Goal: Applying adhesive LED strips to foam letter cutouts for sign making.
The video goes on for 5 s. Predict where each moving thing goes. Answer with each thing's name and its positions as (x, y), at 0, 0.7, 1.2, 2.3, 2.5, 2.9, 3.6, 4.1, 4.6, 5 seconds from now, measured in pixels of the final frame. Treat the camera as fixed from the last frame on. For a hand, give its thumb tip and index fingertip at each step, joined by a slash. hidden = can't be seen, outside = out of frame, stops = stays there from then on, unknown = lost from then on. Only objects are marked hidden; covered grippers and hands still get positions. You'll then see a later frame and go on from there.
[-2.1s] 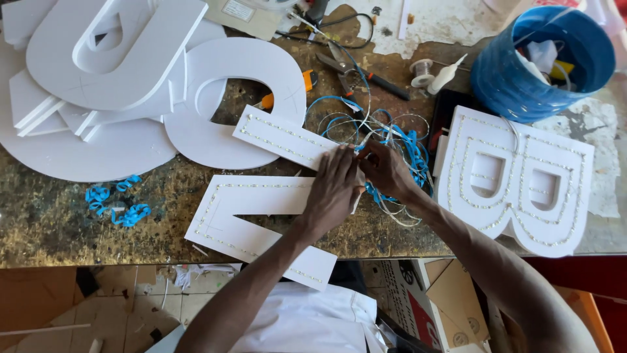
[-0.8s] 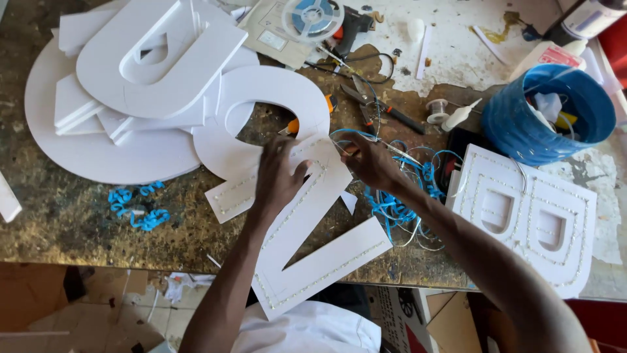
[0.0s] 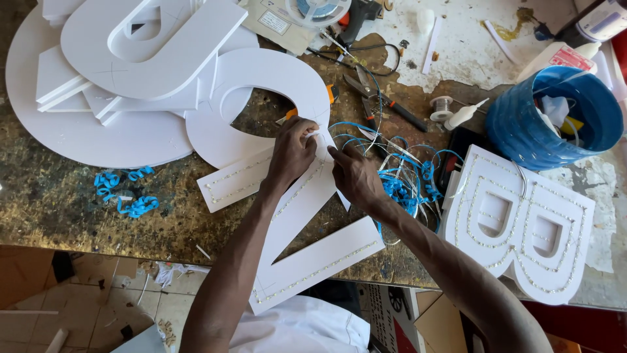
white foam letter N: (292, 216) (294, 217) (294, 217) (290, 217) (293, 219) (271, 204) (301, 204) (297, 206) stops
tangled LED strip with blue backing: (404, 186) (406, 186) (407, 187) (405, 186) (411, 186) (394, 182) (384, 176) stops
left hand: (312, 137)/(317, 134) (321, 134)/(317, 138) (323, 139)/(317, 143) (328, 148)/(333, 131) (333, 154)/(338, 151) (275, 125)/(282, 124) (254, 141)/(251, 138) (273, 146)/(273, 137) (272, 147)/(274, 145) (272, 147)/(274, 145)
right hand: (338, 161)/(325, 150) (338, 162)/(324, 149) (335, 166)/(323, 153) (346, 181)/(331, 162) (358, 190)/(341, 171) (438, 170)/(421, 162) (308, 152)/(291, 131) (302, 160)/(289, 153) (297, 175)/(281, 157) (294, 179)/(281, 163)

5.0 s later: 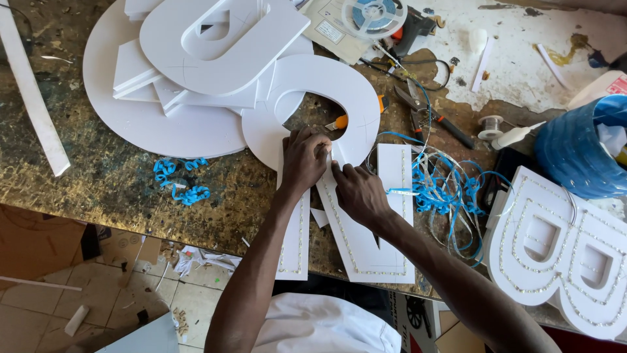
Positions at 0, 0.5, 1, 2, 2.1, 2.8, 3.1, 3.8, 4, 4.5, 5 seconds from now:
white foam letter N: (341, 211) (340, 210) (344, 214) (358, 202) (359, 203) (358, 200) (357, 199) (357, 198) (359, 194) (358, 182) (355, 178)
left hand: (327, 150)/(329, 149) (329, 153)/(329, 150) (328, 150)/(335, 139) (333, 146)/(335, 142) (334, 145)/(335, 142) (335, 141)/(336, 140) (334, 142)/(335, 140) (344, 176)/(351, 160) (350, 176)/(350, 153) (348, 162)/(347, 142) (369, 201)/(367, 177)
right hand: (345, 184)/(333, 167) (344, 192)/(335, 170) (355, 190)/(340, 171) (359, 176)/(349, 165) (361, 175)/(349, 163) (358, 178)/(348, 167) (358, 179)/(349, 166) (362, 190)/(350, 168) (376, 186)/(363, 173) (401, 229)/(384, 207) (398, 232)/(380, 211)

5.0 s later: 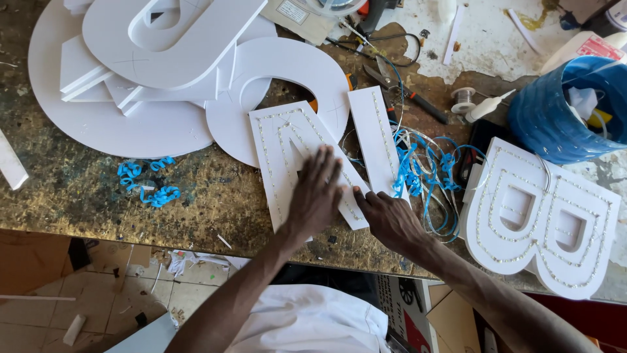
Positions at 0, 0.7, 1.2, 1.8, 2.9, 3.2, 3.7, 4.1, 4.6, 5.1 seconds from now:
white foam letter N: (329, 165) (312, 141) (309, 142) (316, 146) (318, 144) (319, 146) (317, 146) (316, 144) (315, 142) (318, 151)
tangled LED strip with blue backing: (423, 172) (417, 180) (417, 175) (415, 191) (419, 184) (419, 179) (419, 180) (419, 176) (420, 172) (425, 179)
left hand: (344, 187)/(341, 163) (353, 206)/(334, 155) (358, 212)/(342, 161) (344, 221)/(342, 172) (346, 214)/(347, 180) (346, 200)/(349, 181) (347, 185)/(348, 185) (347, 183)/(345, 186) (347, 187)/(343, 184) (340, 190)/(302, 170)
right hand: (377, 216)/(357, 196) (448, 193)/(439, 187) (376, 177)/(368, 172) (443, 217)/(431, 218) (361, 199)/(357, 207) (359, 207)/(353, 205) (363, 189)/(365, 192) (361, 187)/(363, 188) (356, 186)/(368, 186) (368, 189)/(377, 187)

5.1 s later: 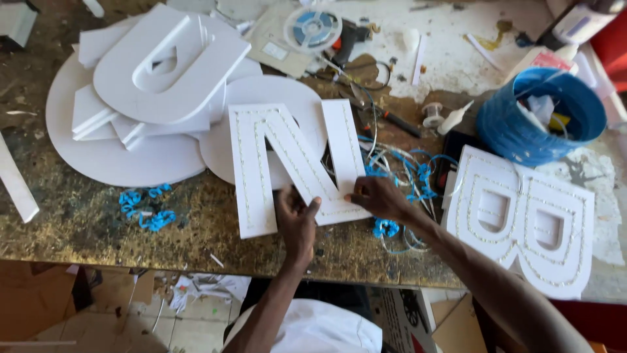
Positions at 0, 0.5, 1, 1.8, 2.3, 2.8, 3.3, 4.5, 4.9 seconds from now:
white foam letter N: (299, 165) (312, 129) (332, 166) (335, 169) (336, 169) (338, 168) (339, 169) (305, 140) (303, 140)
tangled LED strip with blue backing: (400, 184) (398, 184) (371, 193) (377, 196) (379, 196) (381, 194) (387, 194) (414, 184) (410, 183)
left hand: (320, 198)/(286, 183) (285, 185)/(276, 150) (292, 180)/(304, 169) (296, 205)/(296, 210) (298, 205)/(295, 209) (298, 206)/(293, 207) (305, 209)/(308, 206) (319, 202)/(311, 176) (309, 206)/(281, 173)
right hand: (348, 197)/(358, 196) (337, 207)/(332, 208) (312, 211)/(302, 210) (327, 210)/(323, 208) (323, 205)/(325, 209) (336, 208)/(342, 211) (333, 209)/(345, 210) (342, 188)/(341, 181) (340, 190)/(339, 182)

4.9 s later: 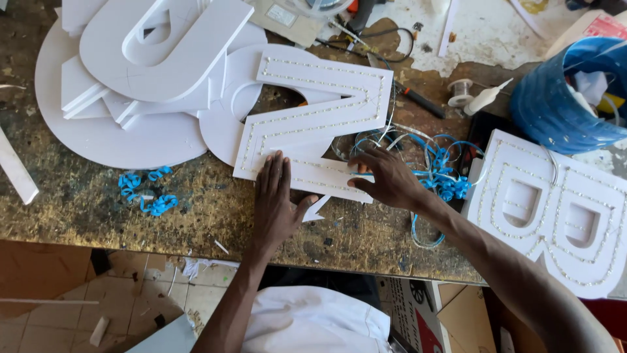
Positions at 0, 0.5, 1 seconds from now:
left hand: (319, 197)/(290, 160) (316, 189)/(300, 161) (315, 187)/(309, 163)

